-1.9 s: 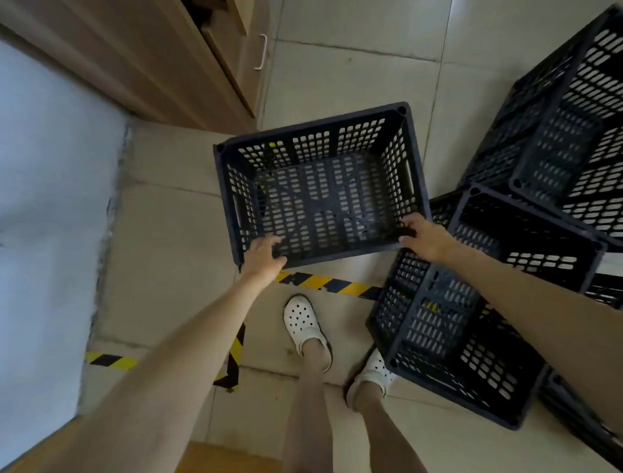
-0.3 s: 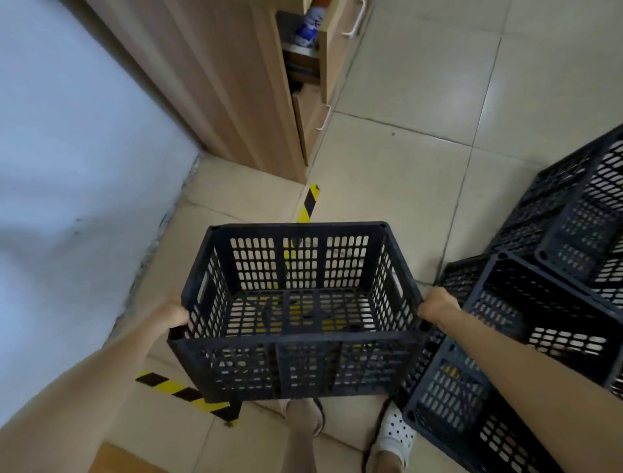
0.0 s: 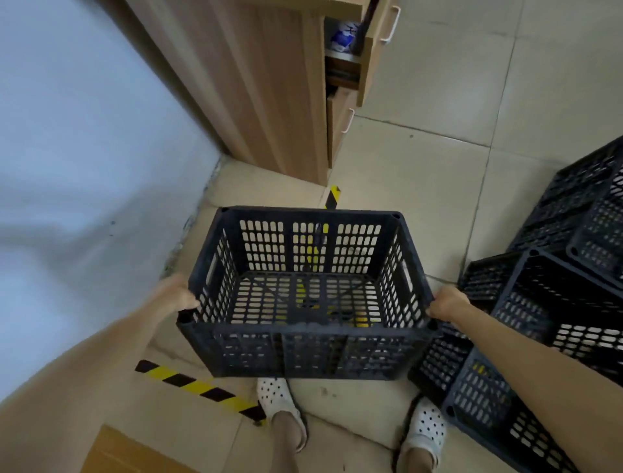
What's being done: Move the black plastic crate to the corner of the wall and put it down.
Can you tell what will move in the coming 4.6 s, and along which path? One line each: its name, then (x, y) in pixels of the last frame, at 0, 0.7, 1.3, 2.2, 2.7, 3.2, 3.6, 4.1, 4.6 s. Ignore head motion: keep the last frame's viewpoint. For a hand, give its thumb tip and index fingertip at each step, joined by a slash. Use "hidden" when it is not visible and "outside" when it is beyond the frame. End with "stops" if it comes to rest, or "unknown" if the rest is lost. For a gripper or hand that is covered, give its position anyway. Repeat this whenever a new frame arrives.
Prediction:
black plastic crate: (307, 293) (241, 259) (235, 259) (222, 239) stops
black plastic crate: (526, 356) (526, 356) (526, 356) (526, 356) (526, 356) (526, 356) (526, 356) (526, 356) (566, 367)
left hand: (197, 304)/(187, 286) (127, 251)/(127, 248) (193, 240)/(192, 227) (246, 260)/(257, 251) (378, 330)/(389, 330) outside outside outside (528, 357)/(500, 317)
right hand: (429, 310)/(437, 312) (308, 317)/(320, 313) (276, 308)/(280, 307) (283, 276)/(279, 280) (438, 372)/(432, 372) outside outside outside outside

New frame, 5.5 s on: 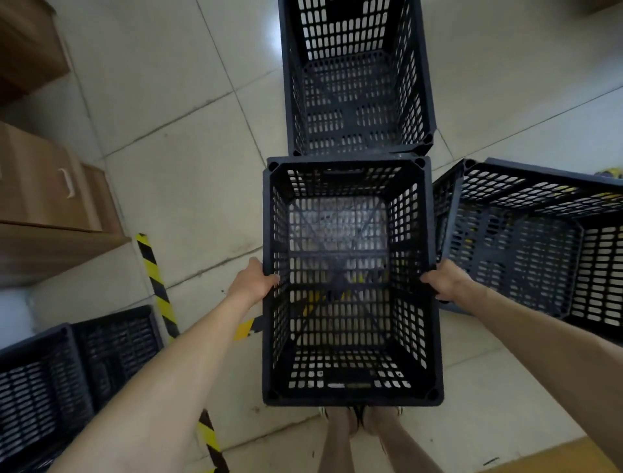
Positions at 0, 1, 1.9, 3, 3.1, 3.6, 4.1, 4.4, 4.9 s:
black plastic crate: (350, 281) (231, 358) (80, 458) outside outside outside outside outside outside
left hand: (277, 274)/(261, 271) (56, 417)/(44, 404) outside outside outside outside outside outside outside
right hand: (420, 276)/(437, 270) (309, 327)/(313, 337) (55, 401)/(83, 372) outside outside outside outside outside outside

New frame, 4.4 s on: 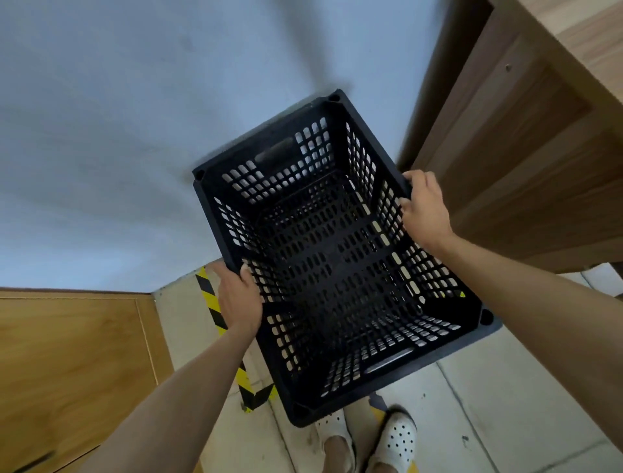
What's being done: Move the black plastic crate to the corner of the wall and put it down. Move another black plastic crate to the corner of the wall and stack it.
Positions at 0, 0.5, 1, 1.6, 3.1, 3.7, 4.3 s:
black plastic crate: (341, 258) (337, 257) (336, 254) (312, 247) stops
left hand: (239, 267)/(228, 269) (228, 260)/(221, 263) (239, 254)/(207, 230) (404, 318)/(416, 293) unknown
right hand: (407, 199)/(403, 177) (398, 205)/(398, 185) (395, 218)/(407, 192) (471, 347)/(478, 300) unknown

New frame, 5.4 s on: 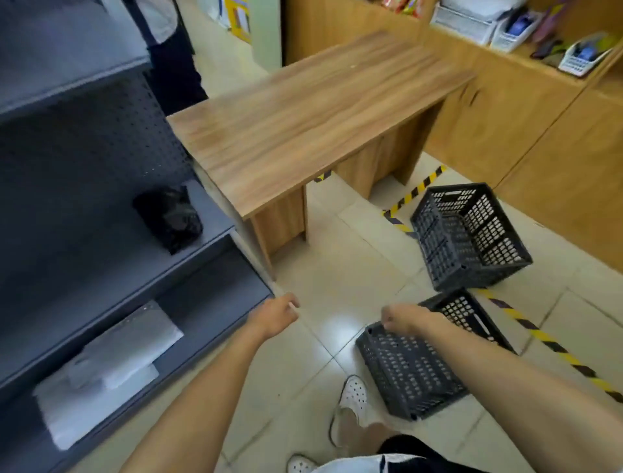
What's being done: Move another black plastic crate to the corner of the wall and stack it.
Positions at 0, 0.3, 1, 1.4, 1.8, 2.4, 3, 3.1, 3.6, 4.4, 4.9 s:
black plastic crate: (433, 356) (433, 356) (433, 356) (433, 356) (432, 349) (424, 355) (511, 361) (550, 361) outside outside outside
left hand: (294, 314)/(298, 310) (359, 264)/(356, 269) (411, 280)/(416, 285) (433, 300)/(424, 305) (412, 314)/(417, 311) (416, 314)/(415, 306) (524, 306)/(525, 293) (558, 300)/(561, 287) outside outside outside
right hand: (391, 323)/(394, 329) (433, 280)/(428, 282) (469, 356)/(461, 360) (467, 374)/(459, 380) (462, 386)/(465, 392) (458, 400)/(465, 405) (578, 447)/(586, 451) outside outside outside outside

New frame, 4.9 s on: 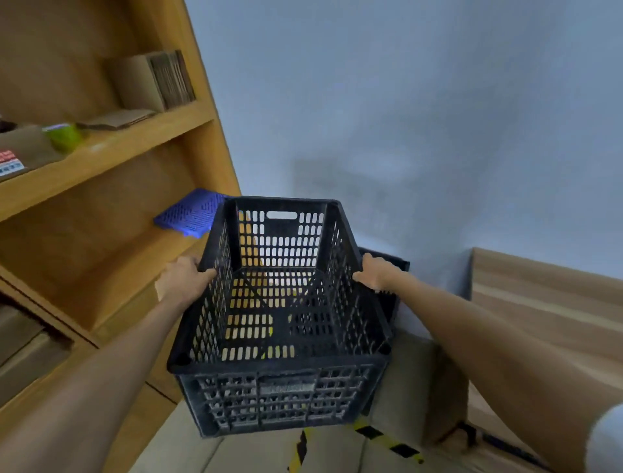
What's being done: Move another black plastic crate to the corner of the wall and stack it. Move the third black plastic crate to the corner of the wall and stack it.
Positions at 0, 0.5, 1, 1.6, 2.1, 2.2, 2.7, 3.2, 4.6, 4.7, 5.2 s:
black plastic crate: (282, 312) (320, 263) (345, 244) (343, 246) (347, 250) (345, 251) (345, 249) (343, 254) hidden hidden hidden
left hand: (214, 268)/(202, 272) (288, 230)/(282, 229) (309, 227)/(306, 224) (306, 234)/(300, 228) (315, 238)/(308, 233) (313, 240)/(305, 234) (312, 239)/(301, 230) (391, 248)/(385, 248) outside outside outside
right hand: (353, 273)/(365, 267) (388, 278)/(405, 279) (398, 264)/(408, 267) (391, 259)/(395, 263) (401, 260)/(418, 260) (398, 259)/(413, 261) (400, 263)/(414, 263) (418, 284)/(429, 294) outside outside outside

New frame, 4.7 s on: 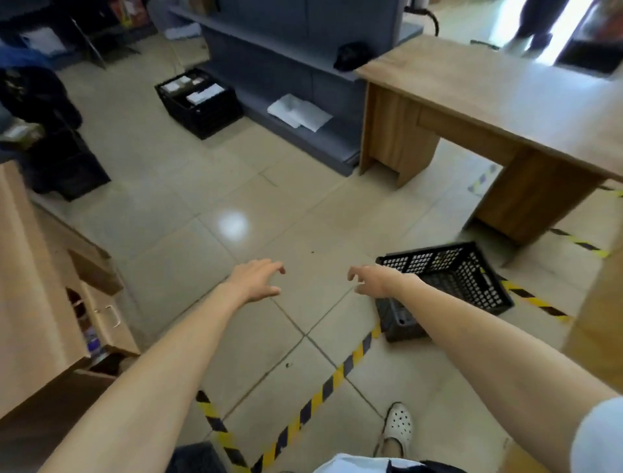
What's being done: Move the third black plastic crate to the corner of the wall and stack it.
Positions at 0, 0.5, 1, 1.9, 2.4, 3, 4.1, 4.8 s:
black plastic crate: (443, 288) (443, 288) (443, 288) (443, 288) (441, 282) (437, 289) (411, 151) (225, 237)
left hand: (281, 289)/(283, 270) (414, 253)/(417, 240) (420, 206)/(424, 201) (455, 216)/(452, 215) (436, 251)/(434, 243) (427, 252)/(423, 249) (369, 115)/(359, 114) (110, 223)/(83, 227)
right hand: (356, 288)/(351, 278) (480, 268)/(479, 265) (486, 217)/(482, 217) (517, 249)/(513, 255) (489, 292)/(486, 297) (478, 298)/(479, 305) (471, 88)/(468, 93) (236, 98)/(233, 110)

